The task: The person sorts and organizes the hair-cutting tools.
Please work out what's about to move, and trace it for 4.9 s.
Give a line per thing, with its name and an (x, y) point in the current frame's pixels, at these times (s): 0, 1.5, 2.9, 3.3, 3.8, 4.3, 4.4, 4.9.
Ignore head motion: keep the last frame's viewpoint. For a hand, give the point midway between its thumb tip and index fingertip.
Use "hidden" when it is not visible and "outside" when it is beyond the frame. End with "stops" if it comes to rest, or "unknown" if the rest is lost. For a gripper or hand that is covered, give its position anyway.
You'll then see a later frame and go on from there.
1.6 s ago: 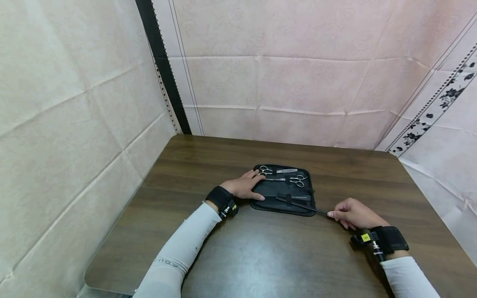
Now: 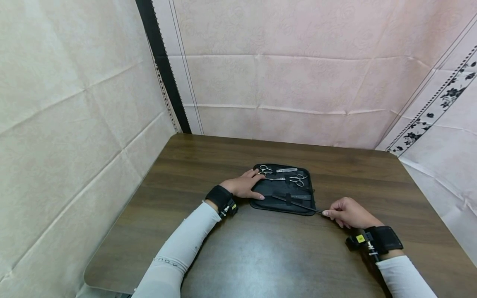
right hand: (328, 218) (324, 213) (319, 211) (317, 212) (316, 211) (322, 215) stops

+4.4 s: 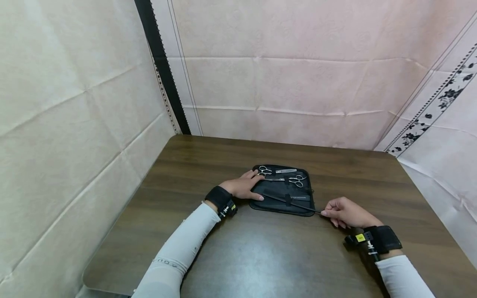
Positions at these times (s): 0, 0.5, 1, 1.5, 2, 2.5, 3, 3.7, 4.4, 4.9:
thin black comb: (291, 204) (291, 204) (290, 203) (289, 203) (288, 202) (287, 202) (286, 200) stops
right hand: (323, 217) (322, 217) (321, 217) (318, 216) (316, 216) (316, 216) (315, 214) (308, 212) stops

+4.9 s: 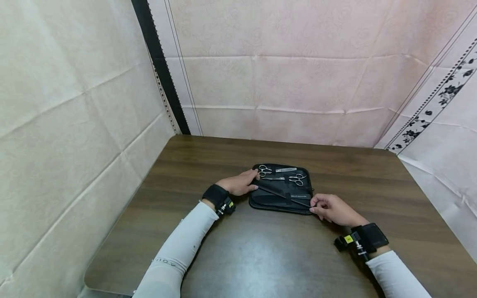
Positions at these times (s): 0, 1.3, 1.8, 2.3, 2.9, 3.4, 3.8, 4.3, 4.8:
left hand: (258, 183) (261, 186) (262, 187) (262, 189) (260, 190) (259, 180) (251, 166) stops
right hand: (309, 210) (309, 207) (309, 207) (308, 208) (308, 208) (311, 201) (316, 180) (306, 170) (305, 172)

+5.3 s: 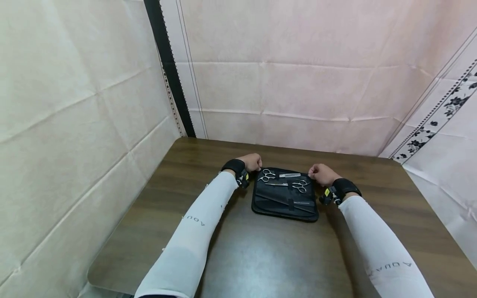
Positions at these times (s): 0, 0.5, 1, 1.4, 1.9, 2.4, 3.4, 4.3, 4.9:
black zippered tool case: (285, 194) (285, 189) (285, 184) (285, 184) (285, 189) (285, 194) stops
left hand: (256, 168) (260, 160) (261, 156) (262, 158) (260, 166) (258, 178) (256, 197) (286, 193) (291, 192)
right hand: (308, 176) (309, 169) (310, 164) (311, 164) (314, 173) (313, 186) (310, 208) (316, 191) (315, 191)

